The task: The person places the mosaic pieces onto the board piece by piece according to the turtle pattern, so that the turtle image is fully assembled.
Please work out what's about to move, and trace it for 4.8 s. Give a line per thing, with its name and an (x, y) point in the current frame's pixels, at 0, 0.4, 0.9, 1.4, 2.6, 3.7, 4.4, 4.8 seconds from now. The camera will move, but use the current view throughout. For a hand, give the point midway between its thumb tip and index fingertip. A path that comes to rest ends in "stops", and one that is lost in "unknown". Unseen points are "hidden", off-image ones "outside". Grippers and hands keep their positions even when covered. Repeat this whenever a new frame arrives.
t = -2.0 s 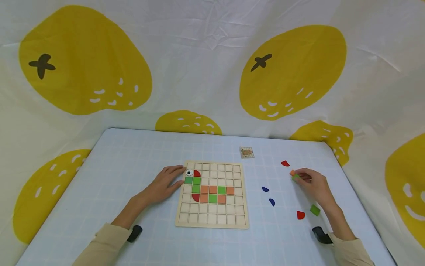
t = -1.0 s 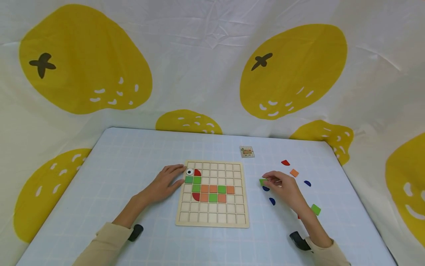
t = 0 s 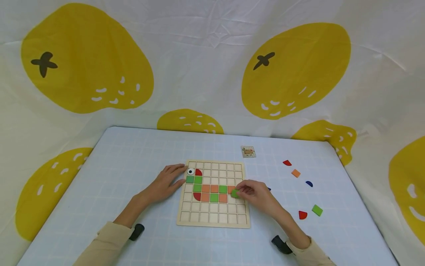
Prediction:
green square tile: (317, 210) (317, 210) (317, 210) (317, 210) hidden (319, 209) (307, 203) (293, 194)
right hand: (236, 195) (233, 199) (233, 199) (241, 195) (290, 195) (314, 210) (303, 205) (291, 196)

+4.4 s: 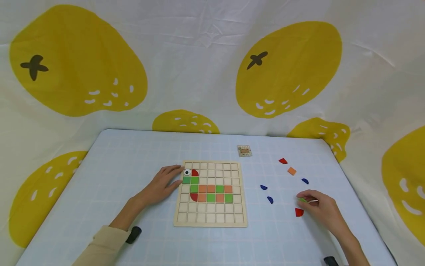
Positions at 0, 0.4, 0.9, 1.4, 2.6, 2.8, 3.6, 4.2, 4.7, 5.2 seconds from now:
green square tile: (303, 200) (289, 192) (270, 184) (254, 181) (217, 178) (215, 179) (211, 181) stops
right hand: (299, 202) (287, 194) (270, 186) (254, 182) (219, 178) (215, 179) (211, 181) (222, 177) (240, 174) (260, 172)

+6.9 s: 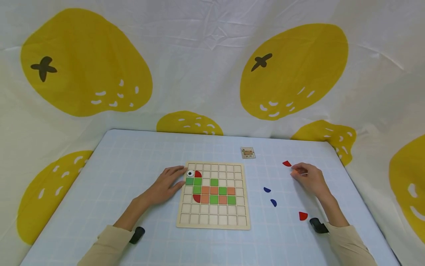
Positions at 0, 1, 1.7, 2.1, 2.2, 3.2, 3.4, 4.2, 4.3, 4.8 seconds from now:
orange square tile: (294, 173) (272, 173) (249, 173) (237, 175) (234, 175) (222, 181) stops
right hand: (293, 172) (271, 172) (247, 174) (235, 175) (233, 175) (221, 183) (222, 183) (231, 181) (234, 181) (254, 184)

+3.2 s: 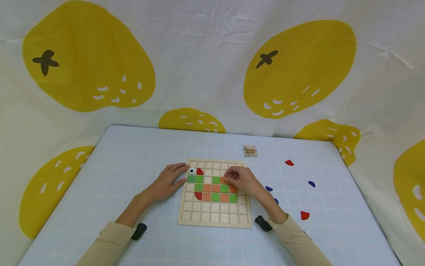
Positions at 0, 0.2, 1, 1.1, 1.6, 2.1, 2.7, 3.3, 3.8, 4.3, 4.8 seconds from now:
red quarter-circle tile: (305, 215) (305, 215) (305, 215) (305, 215) (305, 215) (305, 215) (306, 215) (306, 215) (305, 215) (301, 212) (287, 201)
right hand: (223, 181) (224, 181) (234, 179) (237, 180) (257, 183) (278, 191) (295, 207) (303, 218) (303, 218) (299, 215) (285, 204)

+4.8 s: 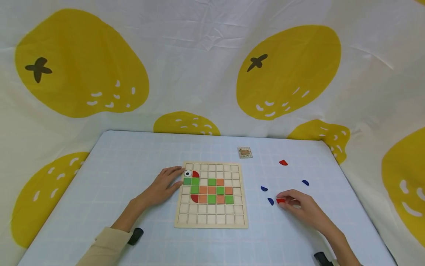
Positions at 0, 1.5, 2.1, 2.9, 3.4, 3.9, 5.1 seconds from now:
red quarter-circle tile: (281, 200) (234, 179) (217, 178) (204, 181) stops
right hand: (280, 204) (231, 181) (216, 179) (202, 182) (202, 183) (208, 178) (251, 167)

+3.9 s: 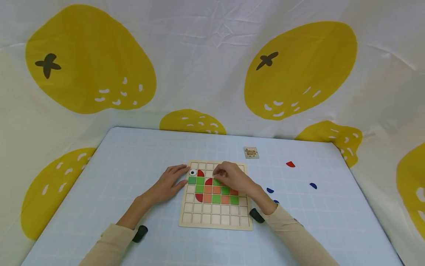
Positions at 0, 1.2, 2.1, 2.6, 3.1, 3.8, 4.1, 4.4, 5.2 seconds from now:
red quarter-circle tile: (290, 164) (290, 164) (290, 164) (291, 165) (291, 165) (287, 167) (281, 166) (274, 167) (257, 170)
right hand: (213, 178) (257, 168) (282, 163) (288, 165) (290, 166) (286, 168) (281, 168) (275, 168) (256, 171)

